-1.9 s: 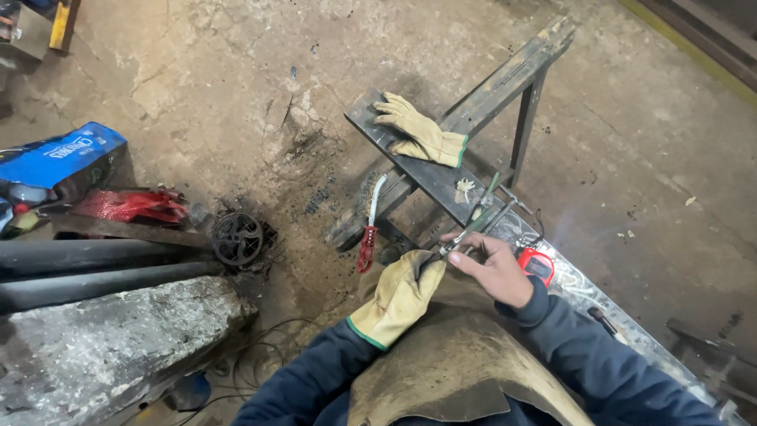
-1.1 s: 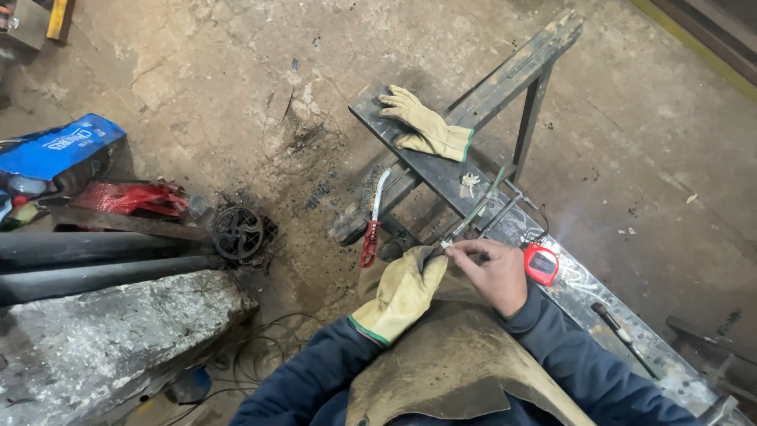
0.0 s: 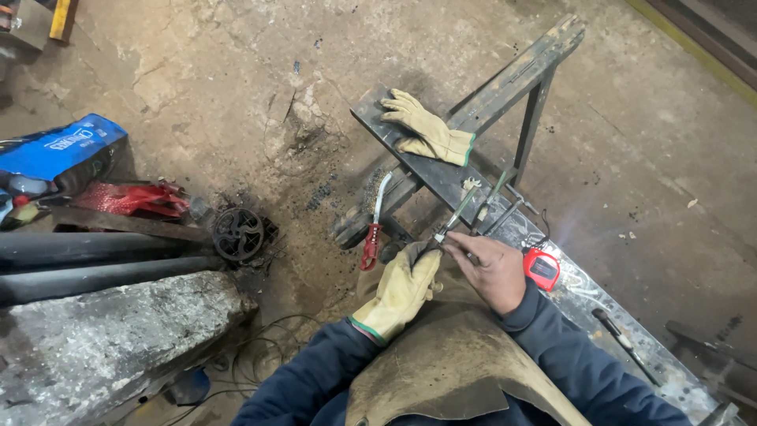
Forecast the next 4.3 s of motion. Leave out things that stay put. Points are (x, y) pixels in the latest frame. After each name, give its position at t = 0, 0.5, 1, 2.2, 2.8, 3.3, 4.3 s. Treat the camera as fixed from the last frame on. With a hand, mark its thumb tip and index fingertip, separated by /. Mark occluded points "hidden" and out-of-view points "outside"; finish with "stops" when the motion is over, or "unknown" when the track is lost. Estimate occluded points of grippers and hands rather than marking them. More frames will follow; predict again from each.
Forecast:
black-handled tool with thin green shaft: (444, 232) (446, 233) (437, 230) (442, 236) (444, 261) stops
left hand: (435, 254)/(437, 248) (439, 258)/(436, 248) (433, 253)/(434, 249) (426, 252)/(437, 274) (439, 263)/(440, 289) (438, 262)/(450, 288) (439, 264)/(449, 287)
right hand: (448, 252)/(450, 237) (450, 244)/(453, 235) (455, 252)/(453, 244) (459, 262)/(455, 247) (458, 280)/(446, 257) (457, 266)/(449, 256) (457, 271)/(450, 263)

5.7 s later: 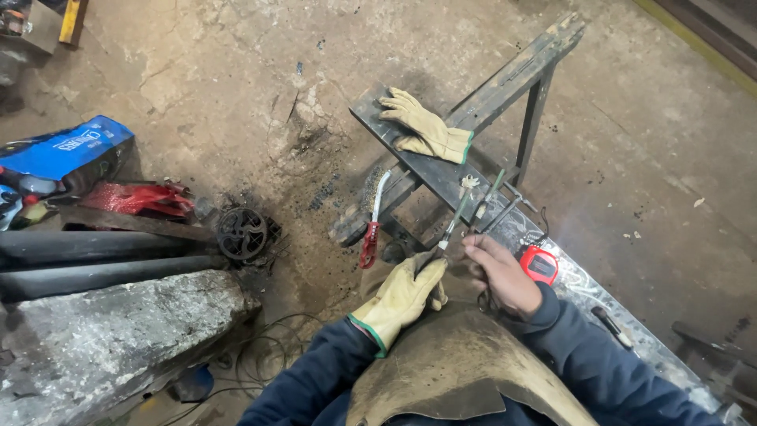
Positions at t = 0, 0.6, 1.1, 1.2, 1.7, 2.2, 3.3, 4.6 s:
black-handled tool with thin green shaft: (446, 238) (450, 240) (446, 240) (445, 238) (452, 244) (453, 246) (458, 255) (454, 264)
small dark scissors: (483, 284) (472, 258) (485, 290) (486, 290) (464, 262) (465, 262) hidden hidden
left hand: (443, 263)/(446, 261) (446, 263)/(448, 262) (443, 262)/(443, 261) (443, 263)/(442, 260) (447, 266)/(443, 258) (442, 264)/(447, 271) (446, 269)/(451, 282) (447, 278)/(447, 273)
right hand: (467, 252)/(463, 245) (468, 263)/(474, 259) (467, 268)/(470, 273) (472, 267)/(468, 274) (464, 267)/(469, 263) (462, 265)/(474, 262) (463, 266)/(474, 264) (464, 264)/(459, 255)

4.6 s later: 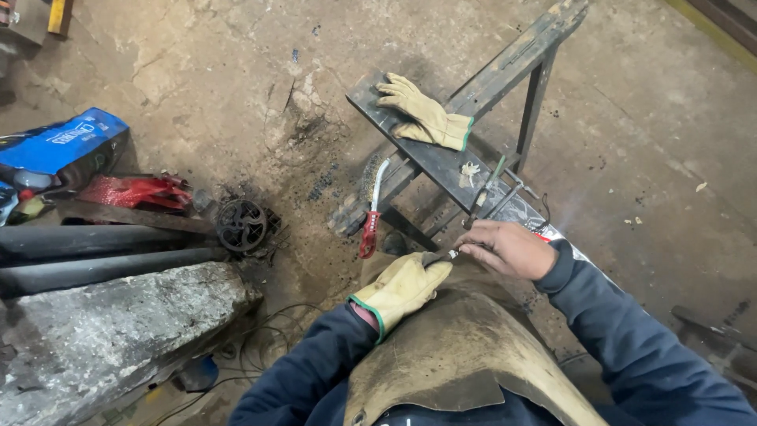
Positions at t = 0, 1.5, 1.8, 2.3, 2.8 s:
black-handled tool with thin green shaft: (454, 253) (450, 240) (449, 239) (453, 237) (455, 232)

